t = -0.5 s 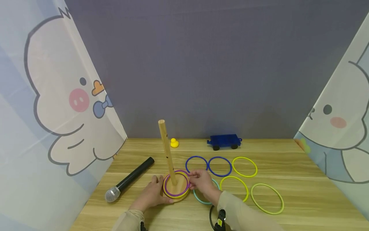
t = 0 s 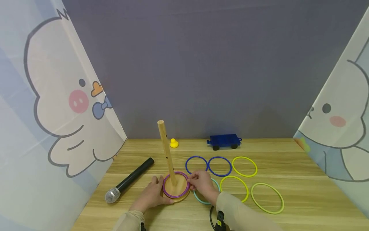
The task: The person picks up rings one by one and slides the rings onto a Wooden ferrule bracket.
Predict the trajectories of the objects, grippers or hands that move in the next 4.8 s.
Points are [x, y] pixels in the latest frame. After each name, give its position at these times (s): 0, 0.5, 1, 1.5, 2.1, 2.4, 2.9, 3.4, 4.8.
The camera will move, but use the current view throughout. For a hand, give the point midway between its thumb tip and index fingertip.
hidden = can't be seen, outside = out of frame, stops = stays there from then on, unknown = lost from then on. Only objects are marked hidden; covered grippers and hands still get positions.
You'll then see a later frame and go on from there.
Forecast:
black plastic ring: [226, 218] [226, 218] [226, 218] [225, 219] [229, 220] [228, 217] [222, 203] [217, 189] [199, 160]
right hand: [187, 184] [202, 181] [229, 188] [239, 216] [241, 219] [241, 217] [236, 203] [231, 188] [216, 156]

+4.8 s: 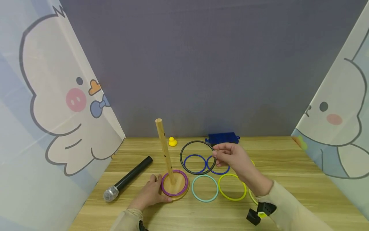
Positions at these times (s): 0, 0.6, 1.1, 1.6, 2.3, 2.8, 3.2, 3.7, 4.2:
black plastic ring: [198, 158] [185, 141] [172, 133] [167, 132] [171, 148] [175, 159] [175, 169] [175, 177] [175, 181]
right hand: [214, 154] [202, 136] [190, 128] [184, 127] [186, 144] [187, 155] [187, 167] [186, 176] [185, 180]

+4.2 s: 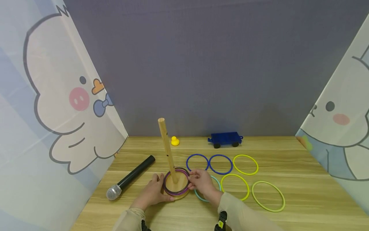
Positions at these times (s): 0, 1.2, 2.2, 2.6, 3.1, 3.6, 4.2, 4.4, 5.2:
pale green plastic ring: [268, 196] [268, 196] [268, 196] [268, 196] [269, 197] [269, 199] [264, 194] [260, 191] [246, 186]
right hand: [187, 180] [223, 181] [276, 191] [283, 196] [285, 198] [285, 199] [281, 196] [277, 194] [262, 185]

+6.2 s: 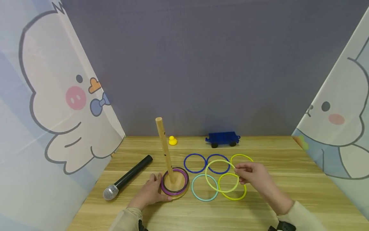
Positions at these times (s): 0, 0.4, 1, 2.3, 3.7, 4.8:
pale green plastic ring: [222, 176] [212, 170] [199, 157] [170, 128] [173, 159] [175, 179]
right hand: [236, 172] [226, 165] [214, 151] [186, 119] [186, 154] [185, 178]

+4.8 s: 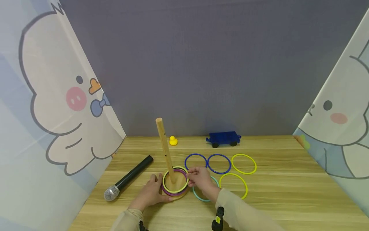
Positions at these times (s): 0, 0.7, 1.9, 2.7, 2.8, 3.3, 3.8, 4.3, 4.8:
yellow plastic ring: [234, 187] [234, 187] [234, 187] [234, 187] [235, 192] [233, 193] [227, 185] [222, 178] [215, 173]
right hand: [186, 178] [195, 179] [240, 186] [251, 194] [251, 195] [248, 195] [241, 186] [236, 177] [230, 170]

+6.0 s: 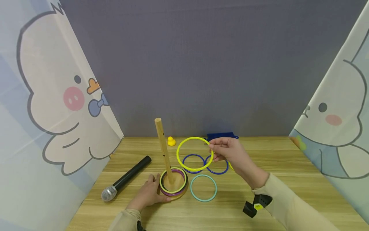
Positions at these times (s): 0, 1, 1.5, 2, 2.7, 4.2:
yellow plastic ring: [195, 153] [172, 128] [166, 129] [171, 139] [174, 153] [173, 180]
right hand: [210, 148] [190, 120] [184, 121] [185, 133] [187, 150] [183, 179]

